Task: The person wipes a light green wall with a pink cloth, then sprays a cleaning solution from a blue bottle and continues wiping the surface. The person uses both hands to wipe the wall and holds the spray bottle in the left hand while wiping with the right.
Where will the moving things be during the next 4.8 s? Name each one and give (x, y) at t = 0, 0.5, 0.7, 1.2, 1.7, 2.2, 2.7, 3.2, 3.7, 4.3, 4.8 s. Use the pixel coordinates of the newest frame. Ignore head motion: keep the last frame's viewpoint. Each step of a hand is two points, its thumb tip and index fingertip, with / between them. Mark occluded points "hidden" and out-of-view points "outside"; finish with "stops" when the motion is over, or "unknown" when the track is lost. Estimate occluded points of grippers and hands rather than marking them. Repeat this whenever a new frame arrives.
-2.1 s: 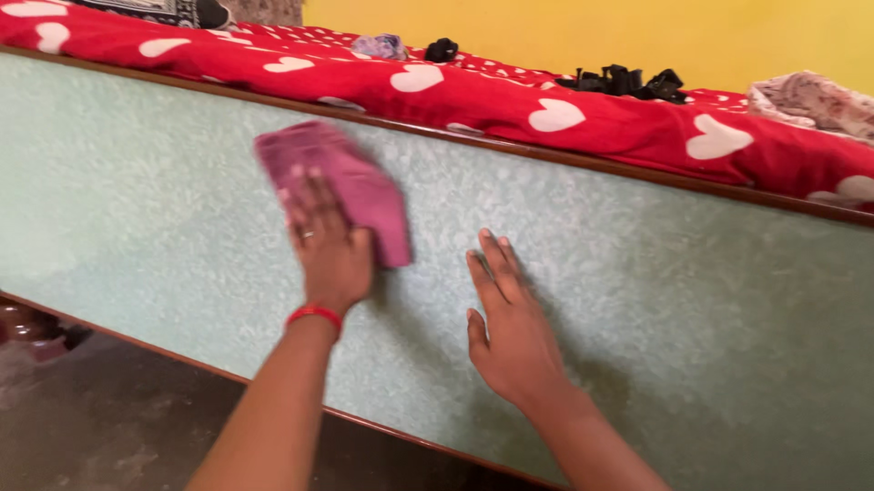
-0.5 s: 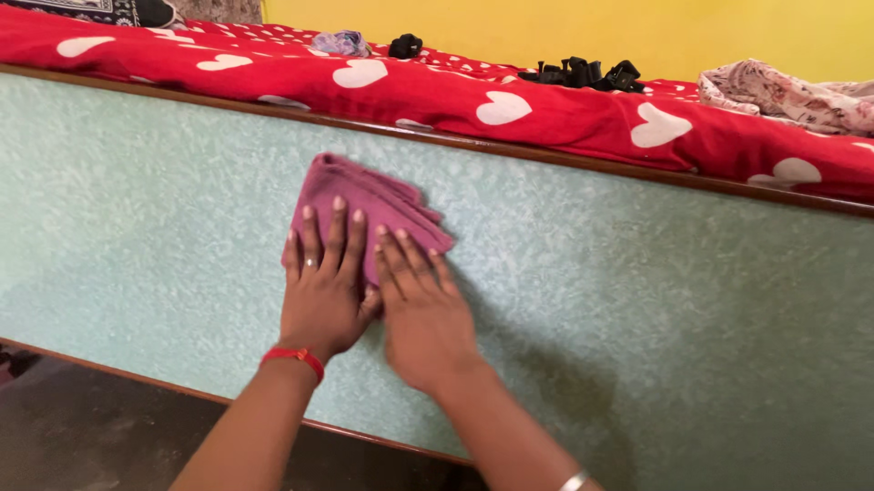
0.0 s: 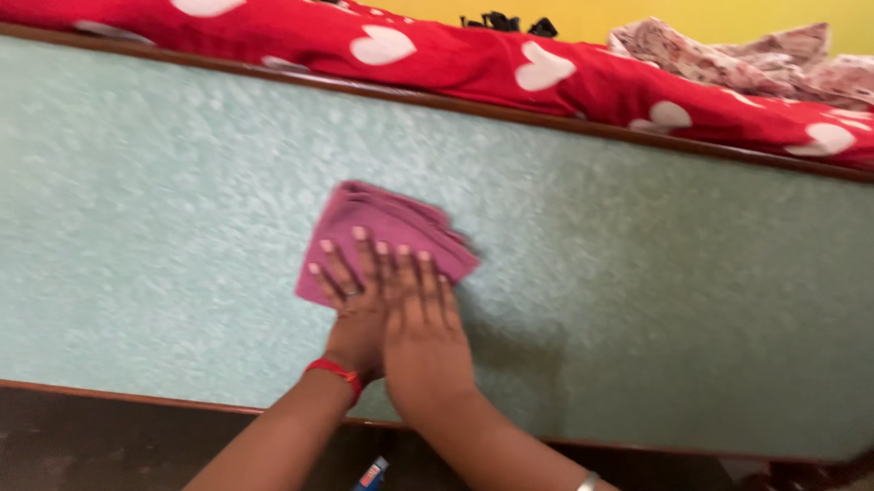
pink cloth: (382, 248) (517, 271) (468, 259) (157, 220) (303, 200) (563, 232) (177, 132) (309, 142) (568, 246) (125, 245) (497, 314)
left hand: (414, 311)/(400, 247) (507, 318)/(529, 272) (459, 309)/(482, 262) (201, 284)/(181, 217) (349, 244)/(335, 189) (519, 280)/(570, 223) (230, 216)/(183, 130) (342, 212)/(319, 148) (529, 291)/(568, 243) (148, 331)/(118, 251) (437, 366)/(470, 327)
right hand: (398, 334)/(398, 266) (471, 345)/(518, 284) (419, 338)/(468, 273) (176, 301)/(169, 233) (337, 294)/(298, 228) (551, 322)/(557, 255) (225, 229)/(210, 170) (373, 240)/(342, 184) (553, 315)/(558, 264) (157, 299)/(135, 265) (497, 348)/(490, 315)

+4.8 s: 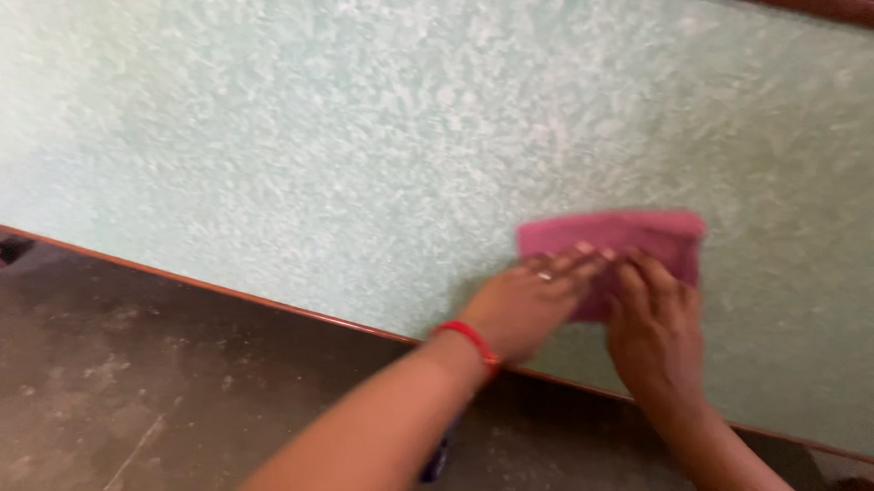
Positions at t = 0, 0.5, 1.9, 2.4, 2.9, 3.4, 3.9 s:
pink cloth: (615, 262) (465, 259) (424, 285) (388, 278) (680, 364) (417, 326) (380, 295)
left hand: (539, 308)/(578, 273) (402, 321)/(441, 268) (367, 337)/(401, 286) (352, 348)/(374, 291) (608, 389)/(655, 356) (346, 372)/(371, 341) (382, 372)/(375, 305)
right hand: (609, 297)/(609, 262) (462, 291)/(457, 257) (435, 324)/(418, 287) (411, 329)/(387, 288) (637, 394)/(664, 362) (424, 357)/(400, 322) (406, 340)/(384, 303)

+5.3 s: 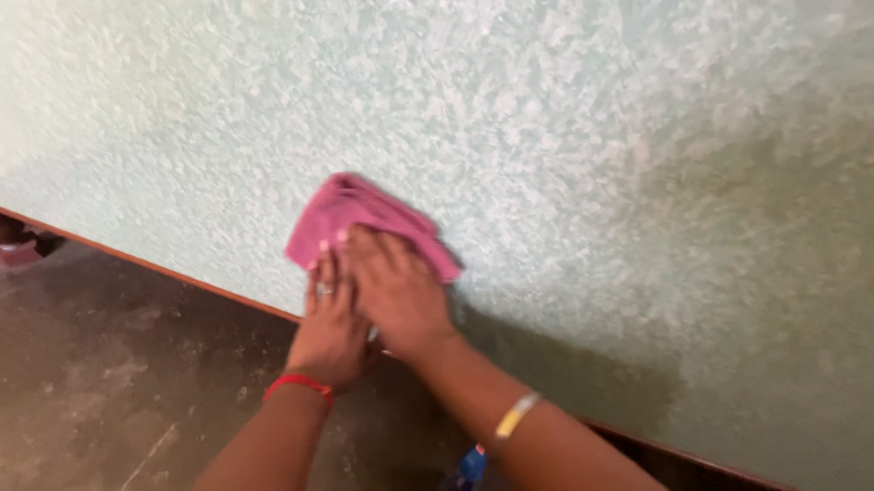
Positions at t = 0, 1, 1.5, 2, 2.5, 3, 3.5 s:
pink cloth: (366, 235) (421, 213) (497, 245) (795, 377) (364, 196) (699, 285) (835, 337)
left hand: (382, 336)/(369, 280) (394, 296)/(400, 239) (492, 343)/(489, 269) (666, 412)/(750, 376) (393, 307)/(363, 224) (602, 350)/(622, 327) (732, 355)/(798, 326)
right hand: (368, 287)/(351, 240) (402, 258)/(388, 211) (480, 292)/(478, 245) (667, 371)/(749, 354) (376, 257)/(355, 202) (617, 317)/(623, 278) (690, 337)/(791, 324)

